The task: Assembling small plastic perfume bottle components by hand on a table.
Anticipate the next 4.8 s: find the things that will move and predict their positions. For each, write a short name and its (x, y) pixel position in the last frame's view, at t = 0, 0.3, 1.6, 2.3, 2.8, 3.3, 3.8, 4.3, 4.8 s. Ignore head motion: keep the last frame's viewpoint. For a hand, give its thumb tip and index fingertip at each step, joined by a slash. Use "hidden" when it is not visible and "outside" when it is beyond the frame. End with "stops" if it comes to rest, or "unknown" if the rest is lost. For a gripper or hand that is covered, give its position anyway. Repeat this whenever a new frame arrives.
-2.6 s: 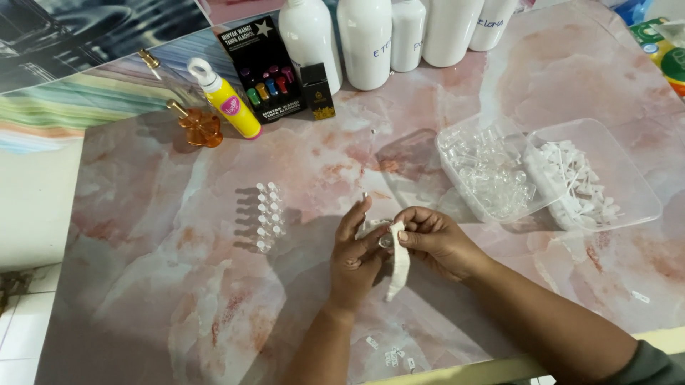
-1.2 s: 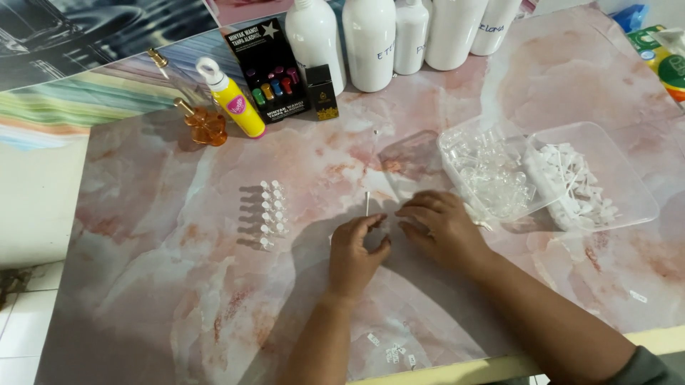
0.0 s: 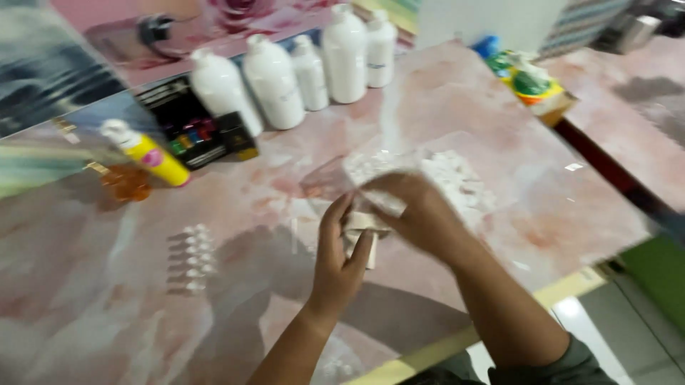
small white vial cap: hidden (474, 183) (468, 178) (376, 219) (312, 247) (315, 241) (317, 235) (313, 240) (317, 235)
left hand: (369, 235)/(347, 196) (468, 160)/(461, 159) (466, 183)/(456, 154) (301, 238)/(297, 222) (315, 247)/(306, 243) (319, 257)/(308, 237) (320, 259)/(319, 248) stops
right hand: (367, 207)/(359, 187) (470, 187)/(463, 172) (466, 165)/(462, 161) (302, 244)/(294, 229) (319, 243)/(318, 228) (325, 228)/(318, 220) (323, 235)/(314, 228) (321, 244)/(312, 240) (326, 236)/(317, 234)

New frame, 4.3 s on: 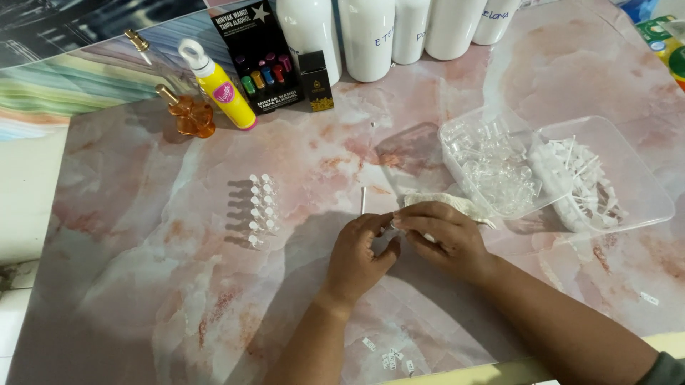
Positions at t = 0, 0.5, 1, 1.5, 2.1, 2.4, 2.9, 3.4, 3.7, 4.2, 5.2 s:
left hand: (400, 239)/(399, 220) (398, 240)/(400, 224) (394, 237)/(393, 213) (382, 231)/(385, 206) (395, 234)/(393, 212) (397, 237)/(395, 216) (393, 231)/(386, 207) (402, 236)/(395, 210) (393, 230)/(388, 207) (404, 240)/(399, 221) (401, 233)/(397, 212)
right hand: (405, 226)/(398, 220) (412, 217)/(406, 213) (409, 220)/(399, 213) (406, 225)/(401, 199) (415, 230)/(409, 215) (416, 220)/(415, 236) (412, 222)/(408, 211) (417, 218)/(411, 210) (413, 224)/(408, 206) (411, 232)/(415, 233) (403, 239)/(410, 210)

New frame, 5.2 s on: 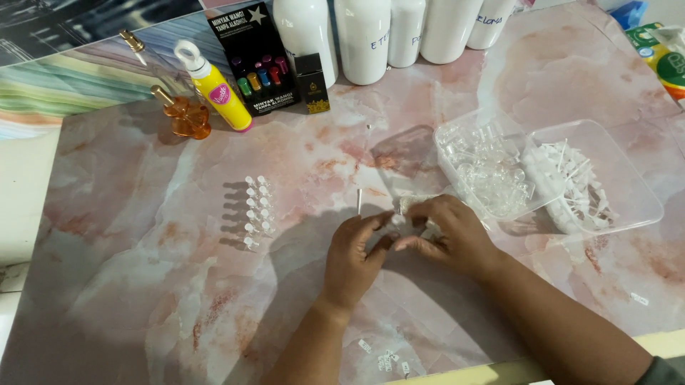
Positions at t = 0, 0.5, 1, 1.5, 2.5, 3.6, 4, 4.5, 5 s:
small clear vial: (396, 228) (397, 226) (385, 224) (395, 236) (396, 234) (380, 230) hidden hidden hidden
small white vial cap: (398, 219) (400, 218) (384, 215) (391, 218) (396, 219) hidden hidden hidden hidden
left hand: (399, 235)/(395, 215) (400, 235)/(398, 216) (387, 230)/(387, 222) (389, 233)/(396, 208) (386, 241)/(373, 196) (386, 230)/(377, 195) (389, 227)/(382, 196) (386, 225)/(377, 188) (388, 234)/(375, 194)
right hand: (400, 241)/(408, 212) (403, 228)/(405, 213) (390, 248)/(385, 204) (394, 248)/(399, 203) (392, 252)/(396, 206) (389, 240)/(375, 213) (386, 239)/(381, 211) (375, 240)/(370, 202) (383, 242)/(376, 207)

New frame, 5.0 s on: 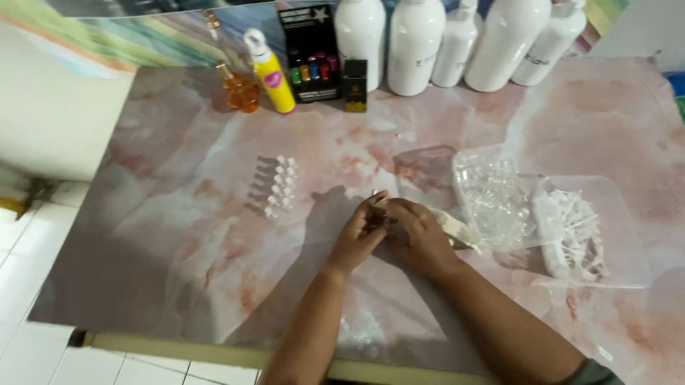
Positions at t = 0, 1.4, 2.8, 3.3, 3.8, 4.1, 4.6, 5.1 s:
left hand: (387, 230)/(384, 193) (300, 237)/(275, 217) (239, 158)/(273, 142) (369, 192)/(379, 169) (434, 224)/(430, 202) (475, 216)/(460, 182) (529, 144)/(506, 134) (511, 154)/(513, 128)
right hand: (380, 236)/(381, 204) (282, 218)/(284, 193) (296, 161)/(305, 147) (375, 215)/(379, 182) (413, 235)/(415, 207) (428, 222)/(440, 192) (498, 182)/(491, 168) (506, 172)/(506, 145)

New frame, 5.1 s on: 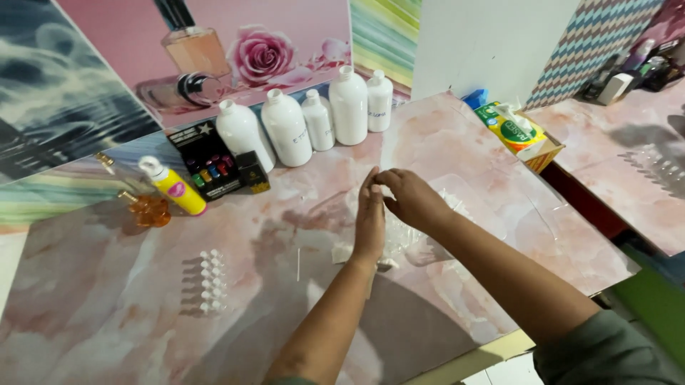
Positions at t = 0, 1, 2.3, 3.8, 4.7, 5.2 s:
thin white stick: (299, 264) hidden (318, 256) (305, 260) stops
small clear vial: hidden (273, 266) (306, 270) (297, 264) stops
left hand: (374, 186)/(372, 169) (262, 266)/(266, 254) (309, 278)/(308, 265) (291, 270)/(290, 257) (292, 270)/(292, 257) (287, 268)/(292, 258)
right hand: (384, 199)/(375, 181) (299, 270)/(298, 266) (316, 250)/(318, 246) (316, 254)/(313, 249) stops

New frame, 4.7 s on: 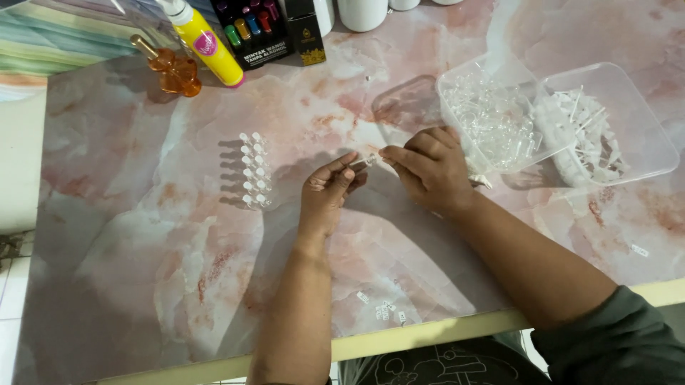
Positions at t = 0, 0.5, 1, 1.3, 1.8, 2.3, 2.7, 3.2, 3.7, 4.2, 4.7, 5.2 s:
thin white stick: (371, 159) (366, 163) (363, 164) (360, 165) (373, 157) (371, 158) (371, 158) (373, 159) (381, 154) (383, 151) (393, 156) hidden
left hand: (352, 169)/(352, 152) (345, 165)/(350, 154) (342, 162)/(344, 147) (339, 164)/(340, 146) (363, 174)/(351, 144) (366, 174)/(358, 147) (356, 168)/(357, 149) (361, 169)/(355, 146) (364, 172)/(359, 149) stops
right hand: (388, 154)/(385, 149) (385, 153)/(381, 147) (384, 158)/(383, 152) (384, 161)/(381, 155) (389, 152)/(387, 148) (392, 150)/(389, 145) (390, 146)/(387, 146) (396, 145)/(393, 156) (402, 140)/(400, 150) (402, 134)/(399, 144) (404, 132)/(398, 143) (394, 153)/(391, 152)

